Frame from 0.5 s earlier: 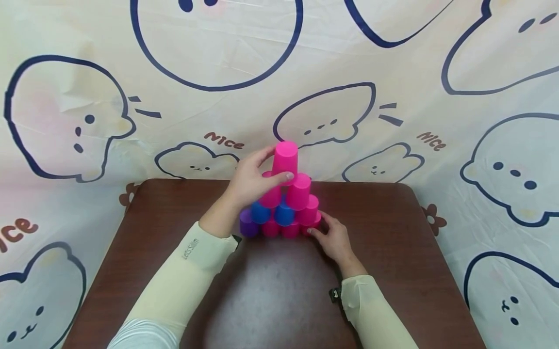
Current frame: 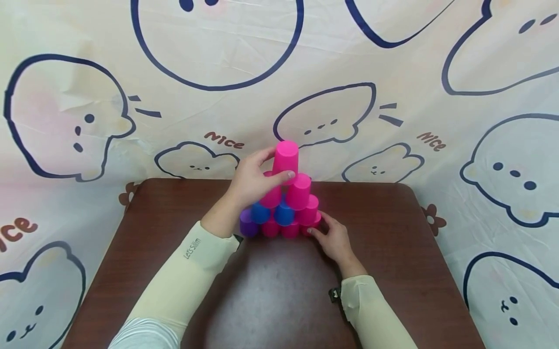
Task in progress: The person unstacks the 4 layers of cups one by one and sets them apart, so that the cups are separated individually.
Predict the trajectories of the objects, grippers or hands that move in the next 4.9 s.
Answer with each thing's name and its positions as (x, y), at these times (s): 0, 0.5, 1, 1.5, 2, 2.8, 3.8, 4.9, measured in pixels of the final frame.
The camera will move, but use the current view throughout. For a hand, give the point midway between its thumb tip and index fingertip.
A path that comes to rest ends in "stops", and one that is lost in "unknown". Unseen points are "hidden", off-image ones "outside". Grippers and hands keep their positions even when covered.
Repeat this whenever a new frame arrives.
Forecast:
pink plastic cup: (286, 161) (277, 160) (264, 158) (244, 156) (219, 163) (201, 171) (190, 182) (178, 189)
left hand: (282, 159) (274, 157) (259, 155) (237, 153) (214, 160) (196, 168) (184, 180) (171, 187)

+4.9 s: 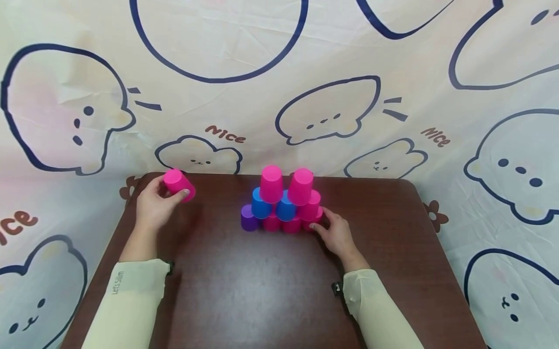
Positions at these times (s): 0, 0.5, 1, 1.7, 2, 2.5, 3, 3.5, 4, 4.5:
pink plastic cup: (179, 184) (174, 190) (170, 195) (168, 200) (168, 204) (167, 205) (167, 205) (172, 210) stops

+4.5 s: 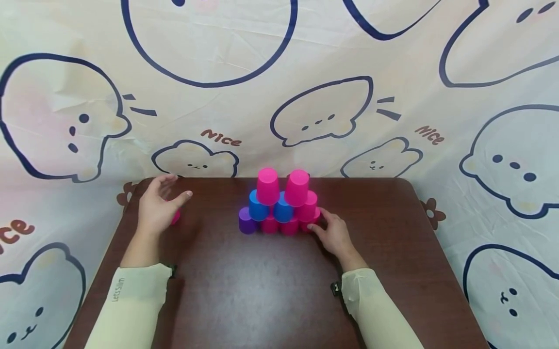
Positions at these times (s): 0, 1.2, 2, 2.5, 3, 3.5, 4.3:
pink plastic cup: (267, 186) (267, 186) (267, 186) (268, 185) (268, 186) (259, 185) (241, 189)
left hand: (176, 183) (237, 182) (257, 183) (261, 183) (261, 183) (251, 182) (233, 186)

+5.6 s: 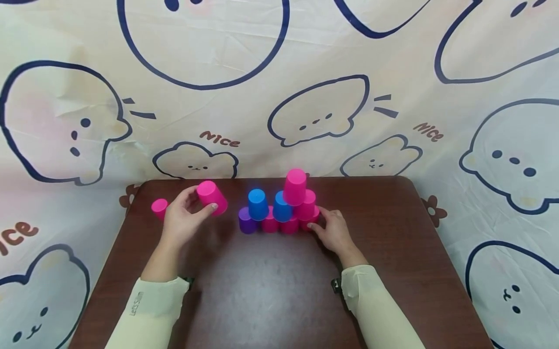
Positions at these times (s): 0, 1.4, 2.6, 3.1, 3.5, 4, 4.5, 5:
pink plastic cup: (212, 197) (200, 206) (195, 211) (194, 212) stops
left hand: (202, 195) (190, 205) (184, 209) stops

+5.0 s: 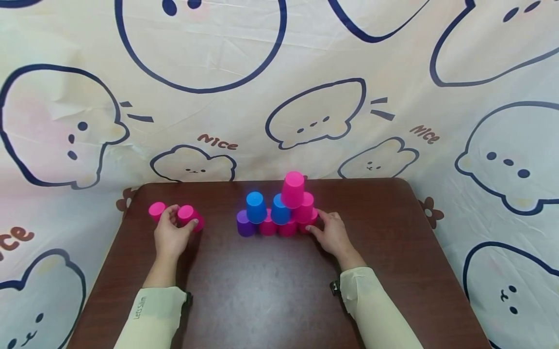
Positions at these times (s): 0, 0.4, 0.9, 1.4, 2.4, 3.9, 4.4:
left hand: (180, 213) (182, 210) (183, 204) (192, 200) (226, 191) (269, 185) (281, 188)

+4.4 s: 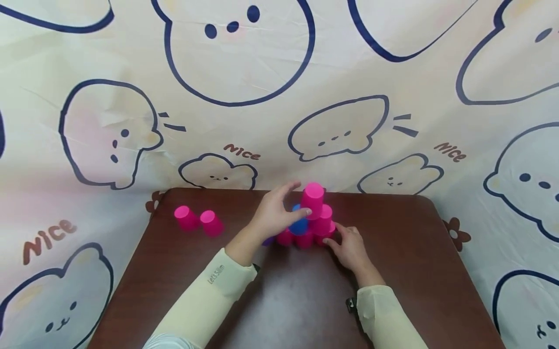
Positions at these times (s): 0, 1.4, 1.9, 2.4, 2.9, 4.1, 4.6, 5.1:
pink plastic cup: (313, 200) (312, 202) (312, 202) (311, 200) (304, 201) (282, 198) (272, 198) (263, 201)
left hand: (301, 198) (309, 199) (308, 199) (307, 198) (301, 197) (277, 194) (267, 195) (257, 198)

